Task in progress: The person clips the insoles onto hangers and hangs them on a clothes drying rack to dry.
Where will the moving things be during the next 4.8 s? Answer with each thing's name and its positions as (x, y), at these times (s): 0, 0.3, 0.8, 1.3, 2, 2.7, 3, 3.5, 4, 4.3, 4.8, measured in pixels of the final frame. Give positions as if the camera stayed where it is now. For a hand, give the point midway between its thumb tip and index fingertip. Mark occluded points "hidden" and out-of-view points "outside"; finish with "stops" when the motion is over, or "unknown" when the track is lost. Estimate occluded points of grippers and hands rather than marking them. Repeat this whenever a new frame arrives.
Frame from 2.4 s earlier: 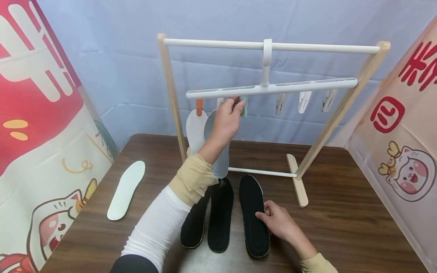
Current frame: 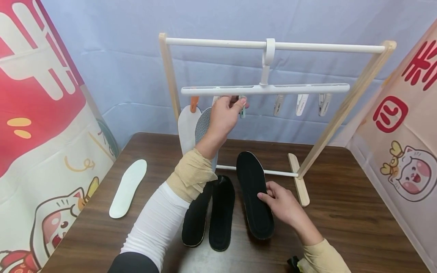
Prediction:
black insole: (255, 195) (253, 191) (253, 187) (251, 182) (249, 177) (247, 172) (247, 170) (247, 167) (247, 165) stops
right hand: (264, 191) (263, 190) (262, 186) (260, 183) (258, 178) (257, 175) (257, 173) (256, 170) (256, 169) stops

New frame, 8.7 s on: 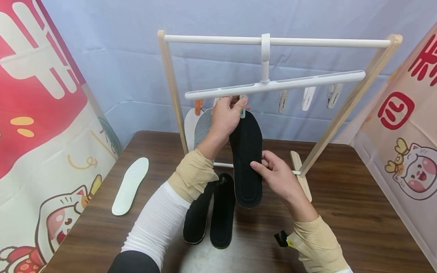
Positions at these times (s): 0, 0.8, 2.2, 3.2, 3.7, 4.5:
black insole: (247, 159) (246, 158) (244, 147) (239, 147) stops
right hand: (257, 162) (256, 162) (263, 154) (292, 140) (311, 129) (325, 113)

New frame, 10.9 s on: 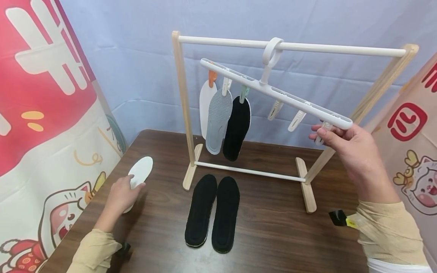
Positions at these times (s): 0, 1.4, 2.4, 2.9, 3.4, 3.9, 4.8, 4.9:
white textured insole: (137, 180) (136, 183) (140, 182) (152, 185) (165, 186) (173, 188) (192, 189) (195, 189)
left hand: (143, 179) (135, 185) (139, 184) (152, 188) (164, 189) (173, 191) (190, 193) (193, 194)

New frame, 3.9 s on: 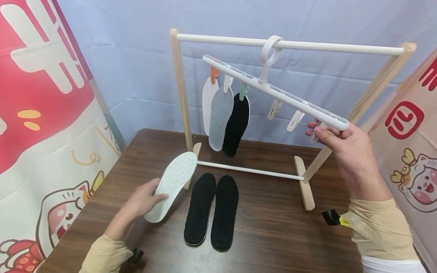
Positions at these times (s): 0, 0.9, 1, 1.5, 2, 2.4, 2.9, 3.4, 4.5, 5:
white textured insole: (171, 187) (191, 187) (194, 188) (208, 189) (217, 189) (230, 188) (240, 188) (249, 189) (260, 188) (266, 186)
left hand: (171, 190) (189, 192) (192, 192) (205, 194) (215, 194) (227, 193) (236, 194) (244, 194) (255, 195) (259, 193)

